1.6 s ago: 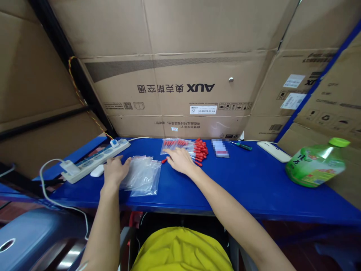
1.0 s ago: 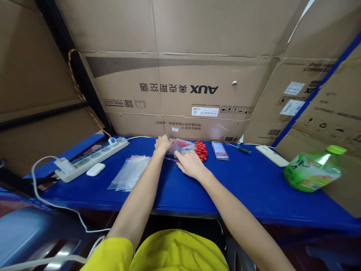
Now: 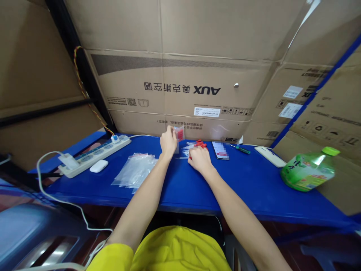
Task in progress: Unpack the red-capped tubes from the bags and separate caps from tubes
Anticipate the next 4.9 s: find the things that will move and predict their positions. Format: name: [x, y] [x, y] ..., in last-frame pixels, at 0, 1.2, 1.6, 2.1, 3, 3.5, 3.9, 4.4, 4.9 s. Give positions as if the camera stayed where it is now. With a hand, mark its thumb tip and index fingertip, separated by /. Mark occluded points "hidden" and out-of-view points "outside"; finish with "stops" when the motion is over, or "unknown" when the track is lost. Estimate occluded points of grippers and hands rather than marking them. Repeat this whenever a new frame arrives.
clear zip bag: [177, 134] [189, 142] [191, 146] [192, 148] [192, 147] [193, 145] [196, 141] [190, 131] [189, 134]
bunch of red-capped tubes: [178, 134] [191, 143] [192, 146] [193, 149] [192, 148] [194, 146] [197, 141] [193, 136] [193, 137]
left hand: [174, 131]/[175, 131] [185, 136]/[185, 137] [188, 134]/[186, 137] [193, 139]/[192, 146] [192, 142]/[189, 144] [191, 136]/[188, 142] [193, 134]/[191, 143] [192, 133]/[189, 132] [194, 138]/[191, 136]
right hand: [191, 157]/[191, 156] [200, 138]/[197, 139] [195, 142]/[195, 143] [194, 143]/[196, 145] [194, 142]/[196, 143] [197, 144]/[197, 141] [203, 140]/[198, 131] [196, 143]/[197, 137] [195, 145]/[196, 138]

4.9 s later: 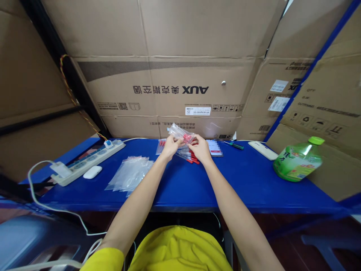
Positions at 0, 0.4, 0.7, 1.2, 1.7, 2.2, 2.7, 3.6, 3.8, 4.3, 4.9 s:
clear zip bag: [180, 134] [180, 132] [180, 135] [180, 136] [183, 138] [180, 142] [180, 143] [161, 132] [161, 134] [165, 136] [175, 134]
bunch of red-capped tubes: [185, 137] [185, 137] [186, 138] [186, 139] [189, 139] [189, 142] [189, 143] [184, 148] [185, 147] [185, 153] hidden
left hand: [186, 138]/[183, 136] [187, 137]/[184, 136] [187, 137]/[184, 137] [185, 137]/[182, 139] [186, 140]/[184, 141] [182, 144]/[180, 141] [184, 141]/[182, 141] [160, 133]/[157, 131] [161, 135]/[158, 135] [164, 131]/[164, 134] [177, 134]/[173, 133]
right hand: [187, 145]/[188, 138] [187, 143]/[190, 135] [186, 144]/[190, 138] [185, 144]/[188, 137] [189, 141]/[190, 137] [191, 143]/[190, 140] [190, 146]/[188, 142] [186, 150]/[183, 148] [188, 150]/[185, 148] [189, 159]/[189, 157] [186, 140]/[191, 137]

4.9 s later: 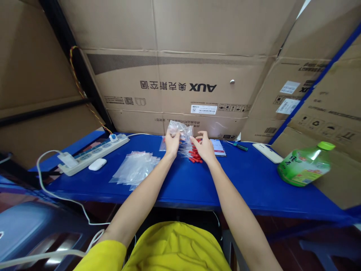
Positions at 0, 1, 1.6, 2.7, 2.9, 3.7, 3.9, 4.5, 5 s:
clear zip bag: [180, 132] [189, 140] [187, 144] [186, 150] [186, 149] [185, 149] [185, 146] [185, 144] [185, 150]
left hand: [181, 131]/[178, 130] [184, 131]/[182, 136] [182, 128]/[182, 131] [191, 134]/[191, 137] [191, 135]/[190, 138] [193, 136]/[191, 139] [191, 133]/[189, 137] [186, 128]/[182, 135] [190, 134]/[188, 140]
right hand: [191, 138]/[196, 135] [200, 135]/[200, 138] [195, 135]/[194, 137] [192, 138]/[192, 141] [192, 138]/[193, 141] [193, 138]/[193, 141] [194, 137]/[194, 140] [196, 135]/[199, 141] [190, 139]/[192, 147]

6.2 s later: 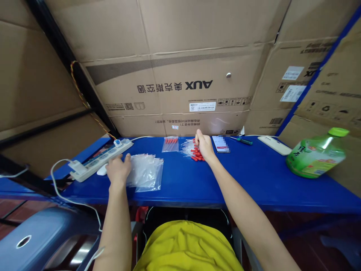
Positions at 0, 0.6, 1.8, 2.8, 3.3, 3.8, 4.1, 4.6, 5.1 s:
clear zip bag: [170, 144] [170, 144] [190, 142] [187, 146] [189, 146] [189, 146] [190, 145] [191, 145] [194, 129]
bunch of red-capped tubes: [171, 142] [171, 142] [190, 142] [189, 146] [190, 147] [191, 147] [192, 144] [193, 143] [196, 130]
left hand: [128, 154]/[124, 156] [152, 135]/[148, 132] [184, 141]/[191, 135] [188, 136]/[187, 142] [190, 138]/[190, 142] [189, 141]/[188, 143] [188, 139]/[186, 141] [188, 136]/[187, 139] [188, 127]/[194, 131]
right hand: [198, 129]/[198, 144] [199, 129]/[197, 145] [195, 134]/[193, 136] [189, 140]/[189, 141] [190, 138]/[191, 141] [192, 140]/[192, 141] [195, 138]/[195, 140] [191, 145]/[192, 138] [200, 135]/[203, 128]

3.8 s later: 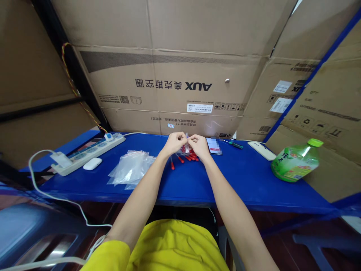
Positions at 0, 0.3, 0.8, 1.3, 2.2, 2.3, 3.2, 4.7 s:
clear zip bag: [186, 146] [186, 145] [186, 145] [190, 129] [174, 132] [174, 133] [177, 133] [184, 129]
bunch of red-capped tubes: [186, 147] [187, 144] [188, 143] [192, 131] [177, 135] [177, 136] [179, 137] [186, 135]
left hand: [185, 141]/[184, 142] [184, 139]/[182, 140] [184, 136]/[183, 139] [185, 127]/[190, 132] [175, 124]/[174, 125] [174, 124]/[174, 127] [171, 128]/[173, 131] [186, 133]/[181, 135]
right hand: [187, 140]/[187, 142] [191, 139]/[191, 141] [186, 145]/[187, 138] [196, 135]/[199, 129] [179, 141]/[182, 134] [180, 141]/[182, 134] [182, 142]/[185, 139] [186, 140]/[188, 135]

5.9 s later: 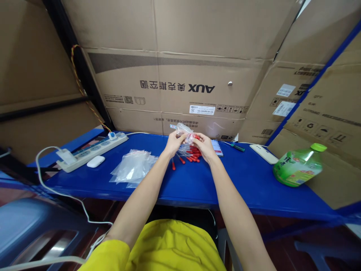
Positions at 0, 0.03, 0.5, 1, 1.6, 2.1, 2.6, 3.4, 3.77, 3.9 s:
clear zip bag: [185, 133] [185, 133] [181, 136] [164, 134] [166, 141] [158, 138] [165, 131] [184, 131] [185, 135] [185, 139]
bunch of red-capped tubes: [191, 136] [191, 136] [191, 140] [185, 148] [185, 150] hidden hidden hidden hidden hidden
left hand: [189, 133]/[187, 134] [189, 133]/[187, 134] [182, 131]/[180, 133] [159, 134]/[161, 134] [162, 143]/[164, 142] [153, 142]/[156, 139] [163, 131]/[163, 131] [174, 126]/[181, 132] [174, 128]/[175, 128] [173, 127]/[176, 132]
right hand: [191, 139]/[191, 135] [192, 139]/[192, 135] [192, 139]/[192, 137] [189, 152]/[184, 151] [185, 153]/[184, 150] [173, 164]/[175, 155] [178, 162]/[175, 157] [191, 135]/[192, 138] [197, 133]/[195, 136] [196, 134]/[194, 137]

